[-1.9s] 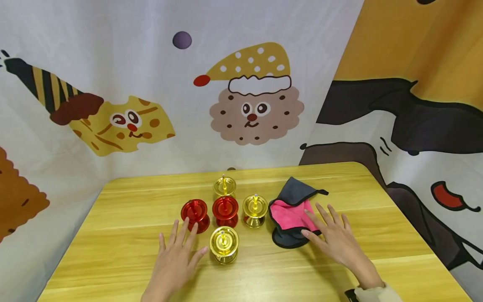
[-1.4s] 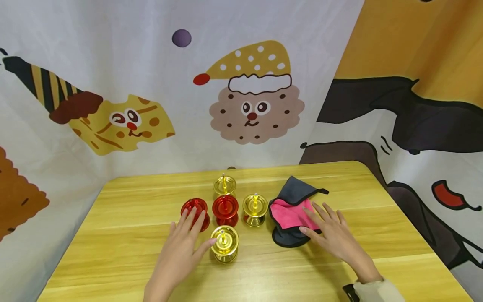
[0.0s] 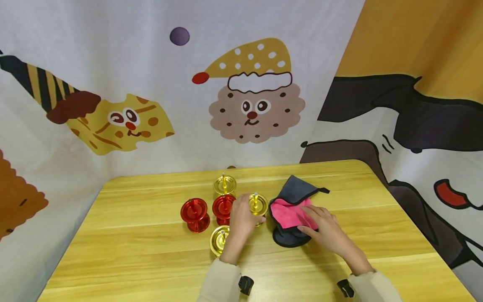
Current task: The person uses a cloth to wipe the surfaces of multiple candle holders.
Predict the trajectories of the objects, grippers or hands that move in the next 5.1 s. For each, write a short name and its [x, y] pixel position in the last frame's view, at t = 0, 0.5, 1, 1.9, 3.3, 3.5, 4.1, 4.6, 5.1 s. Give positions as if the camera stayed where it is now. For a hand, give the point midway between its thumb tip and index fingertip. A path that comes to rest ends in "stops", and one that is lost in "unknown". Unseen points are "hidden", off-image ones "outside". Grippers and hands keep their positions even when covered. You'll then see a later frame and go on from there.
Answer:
gray and pink cloth: [293, 211] [295, 207] [292, 211] [297, 215] [299, 218] [299, 216] [294, 221] stops
gold candle holder: [257, 208] [258, 209] [261, 211] [273, 216] [278, 217] stops
left hand: [259, 207] [258, 208] [262, 211] [276, 214] [281, 214] [281, 213] [281, 215] stops
right hand: [300, 219] [278, 223] [286, 209] [291, 200] [301, 207] [301, 201] [292, 216] [287, 216] [288, 213]

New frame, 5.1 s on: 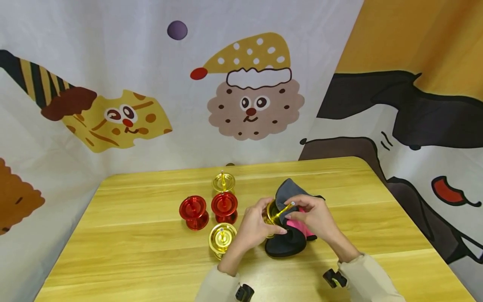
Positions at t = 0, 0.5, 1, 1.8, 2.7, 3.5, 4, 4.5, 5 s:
gray and pink cloth: [291, 218] [289, 221] [290, 222] [289, 224] [286, 227] [287, 228] [289, 230] [288, 230] [285, 232]
gold candle holder: [275, 217] [275, 217] [277, 220] [273, 209] [273, 212] [277, 214] [279, 219] [276, 217] [272, 207]
left hand: [282, 215] [280, 211] [282, 214] [278, 207] [279, 210] [278, 211] [281, 216] [280, 213] [275, 207]

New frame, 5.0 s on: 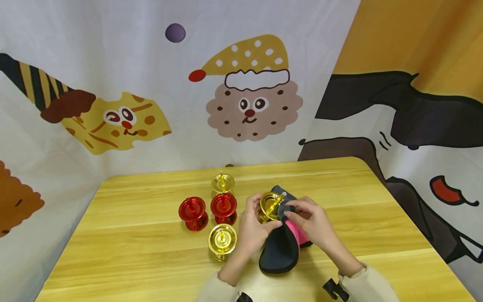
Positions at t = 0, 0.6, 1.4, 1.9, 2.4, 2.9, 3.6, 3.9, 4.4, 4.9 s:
left hand: [274, 208] [277, 211] [274, 209] [278, 213] [266, 200] [272, 204] [277, 214] [278, 215] [279, 216] [275, 214]
right hand: [287, 212] [287, 207] [287, 209] [287, 212] [297, 207] [288, 209] [289, 209] [284, 210] [287, 207] [289, 207]

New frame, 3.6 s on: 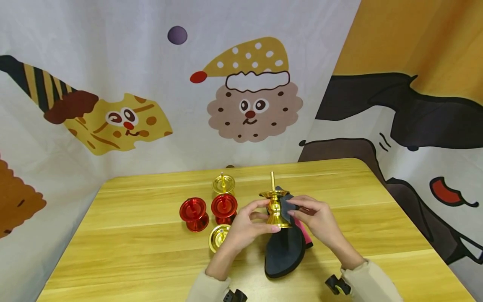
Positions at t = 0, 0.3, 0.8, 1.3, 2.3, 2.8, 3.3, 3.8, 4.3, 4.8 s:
gold candle holder: [275, 207] [274, 209] [275, 209] [277, 206] [275, 208] [276, 211] [276, 211] [272, 212] [270, 213] [261, 209]
left hand: [277, 214] [279, 215] [280, 216] [276, 214] [280, 214] [278, 218] [273, 212] [270, 206] [270, 209] [263, 206]
right hand: [289, 209] [284, 210] [287, 207] [289, 207] [287, 210] [289, 210] [295, 208] [289, 212] [287, 215] [301, 208]

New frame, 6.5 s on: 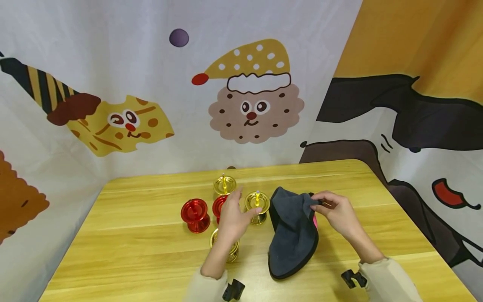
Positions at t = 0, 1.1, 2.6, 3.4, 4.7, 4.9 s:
gray and pink cloth: [293, 231] [292, 232] [284, 240] stops
gold candle holder: [224, 245] [225, 244] [262, 229] [260, 233] stops
left hand: [252, 198] [223, 244] [266, 224] [267, 228] stops
right hand: [313, 204] [313, 207] [277, 217] [268, 229] [278, 225] [284, 217]

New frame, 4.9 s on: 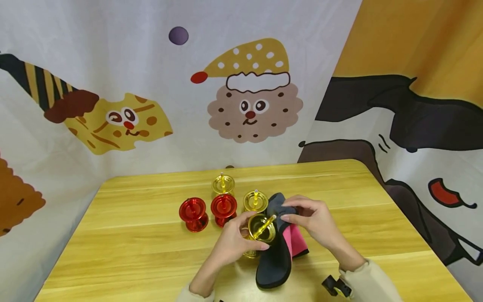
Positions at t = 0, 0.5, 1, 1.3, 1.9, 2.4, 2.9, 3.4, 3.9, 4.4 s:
gold candle holder: [259, 232] [263, 234] [264, 237] [263, 239] [261, 227] [263, 235] [259, 224] [260, 224] [267, 231] [260, 221]
left hand: [266, 228] [267, 225] [270, 228] [271, 232] [262, 221] [267, 230] [263, 221] [265, 222] [268, 223] [262, 219]
right hand: [282, 216] [271, 228] [272, 230] [275, 229] [281, 215] [276, 231] [274, 225] [274, 223] [279, 219] [273, 221]

